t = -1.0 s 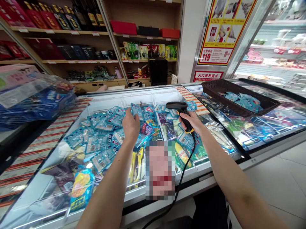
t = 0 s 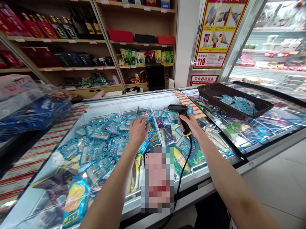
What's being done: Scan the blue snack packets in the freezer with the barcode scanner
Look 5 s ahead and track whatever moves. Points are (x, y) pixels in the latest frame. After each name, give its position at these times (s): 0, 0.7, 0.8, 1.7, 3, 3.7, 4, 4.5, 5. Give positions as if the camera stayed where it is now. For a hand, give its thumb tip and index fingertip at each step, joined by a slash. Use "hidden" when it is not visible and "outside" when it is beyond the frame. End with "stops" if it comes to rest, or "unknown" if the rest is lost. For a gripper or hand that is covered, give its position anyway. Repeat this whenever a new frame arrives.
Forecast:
black and yellow barcode scanner: (183, 116) (181, 116) (180, 117) (179, 118) (173, 123) (185, 116) (190, 115) (202, 114) (193, 117)
blue snack packet: hidden hidden hidden (155, 123) (143, 120) (142, 124) hidden hidden hidden
left hand: (149, 124)/(149, 119) (158, 117)/(159, 115) (159, 120)/(158, 117) (156, 127)/(150, 122) (143, 123)/(138, 122) (138, 126)/(131, 115) (153, 128)/(153, 122) (192, 149)/(197, 133) (175, 135)/(177, 127)
right hand: (180, 115)/(181, 119) (177, 116)/(179, 121) (177, 117)/(179, 121) (176, 118)/(178, 124) (172, 127)/(174, 130) (185, 115)/(184, 119) (190, 114)/(187, 117) (204, 111)/(198, 117) (194, 115)/(192, 122)

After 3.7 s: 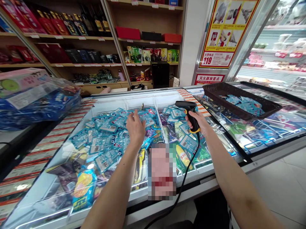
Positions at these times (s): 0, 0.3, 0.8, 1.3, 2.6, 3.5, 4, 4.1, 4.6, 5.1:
black and yellow barcode scanner: (190, 113) (195, 112) (207, 111) (198, 114) (177, 119) (174, 122) (180, 116) (183, 115) stops
blue snack packet: hidden hidden hidden (179, 126) (145, 118) (147, 117) (146, 117) (146, 119) hidden hidden
left hand: (144, 121)/(137, 110) (158, 123)/(158, 118) (196, 145)/(201, 130) (179, 131)/(181, 123) (148, 120)/(142, 120) (148, 120)/(142, 118) (145, 118)/(139, 114) (141, 117)/(135, 113) (155, 127)/(156, 120) (160, 124)/(159, 123)
right hand: (190, 112)/(189, 116) (195, 111)/(191, 114) (209, 108)/(203, 114) (199, 112)/(196, 119) (174, 120)/(176, 125) (172, 124)/(175, 131) (180, 116)/(179, 122) (181, 114)/(181, 120) stops

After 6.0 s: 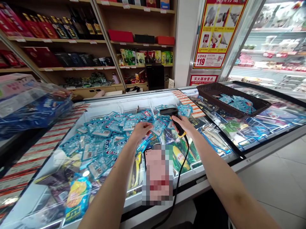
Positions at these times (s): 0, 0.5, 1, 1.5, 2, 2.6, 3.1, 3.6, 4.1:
black and yellow barcode scanner: (175, 118) (171, 121) (169, 122) (169, 122) (173, 118) (178, 116) (180, 115) stops
blue snack packet: (159, 127) (142, 117) (143, 117) (143, 117) (128, 116) hidden hidden hidden hidden
left hand: (156, 127)/(153, 129) (141, 122)/(137, 122) (141, 121)/(137, 122) (141, 122)/(137, 122) (126, 120)/(123, 119) (146, 127)/(146, 120) (146, 128)/(147, 124) (168, 130)/(174, 125) (167, 131)/(168, 126)
right hand: (172, 117)/(174, 124) (169, 121)/(172, 127) (167, 124)/(170, 130) (167, 125)/(170, 131) (171, 118)/(173, 126) (175, 114)/(176, 120) (177, 113)/(177, 117) (180, 110)/(179, 115) (180, 111)/(179, 116)

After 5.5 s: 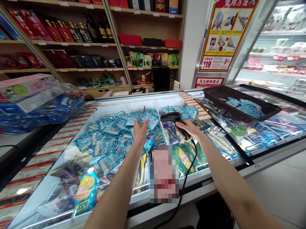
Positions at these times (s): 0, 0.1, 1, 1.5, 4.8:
black and yellow barcode scanner: (177, 122) (177, 121) (187, 117) (189, 115) (181, 118)
blue snack packet: (150, 120) (150, 120) (139, 119) hidden hidden
left hand: (150, 119)/(143, 123) (149, 119)/(142, 123) (140, 119)/(132, 114) (141, 120)/(140, 115) (140, 116)/(137, 119)
right hand: (176, 123)/(178, 129) (176, 124)/(178, 129) (184, 113)/(185, 118) (186, 112)/(187, 117) (179, 118)/(180, 124)

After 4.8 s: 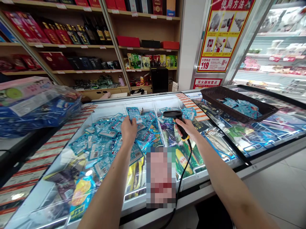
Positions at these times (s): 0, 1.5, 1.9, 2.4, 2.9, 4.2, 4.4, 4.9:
blue snack packet: hidden hidden (169, 120) (166, 122) hidden (150, 119) stops
left hand: (137, 118)/(134, 122) (162, 119)/(162, 115) (167, 121)/(167, 123) (167, 128)/(163, 120) unknown
right hand: (176, 120)/(177, 126) (179, 117)/(179, 123) (179, 117)/(179, 122) (179, 117)/(179, 123) (175, 121)/(177, 127) (172, 125)/(175, 133) (172, 125)/(175, 132) (174, 121)/(176, 129)

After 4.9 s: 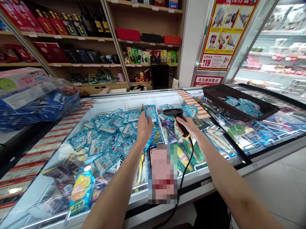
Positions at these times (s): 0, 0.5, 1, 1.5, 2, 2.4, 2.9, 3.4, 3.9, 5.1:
black and yellow barcode scanner: (179, 119) (182, 116) (185, 115) (183, 115) (182, 116) (179, 118) (178, 119) (177, 120) (179, 118) (185, 114)
blue snack packet: hidden hidden hidden (168, 116) (164, 121) (153, 114) (151, 113) (152, 113) (149, 115) hidden
left hand: (150, 117)/(148, 111) (151, 122)/(152, 115) (153, 121)/(154, 119) (165, 115)/(163, 114) (163, 125)/(159, 116) (153, 118)/(150, 122) (150, 117)/(149, 122) (150, 117)/(149, 122) (149, 117)/(142, 111) (154, 120)/(155, 118)
right hand: (176, 118)/(178, 125) (180, 114)/(181, 119) (183, 112)/(183, 118) (181, 113)/(182, 119) (180, 114)/(180, 119) (178, 116)/(179, 122) (176, 119)/(178, 126) (176, 120)/(177, 127) (177, 118)/(178, 125) (184, 112)/(183, 118)

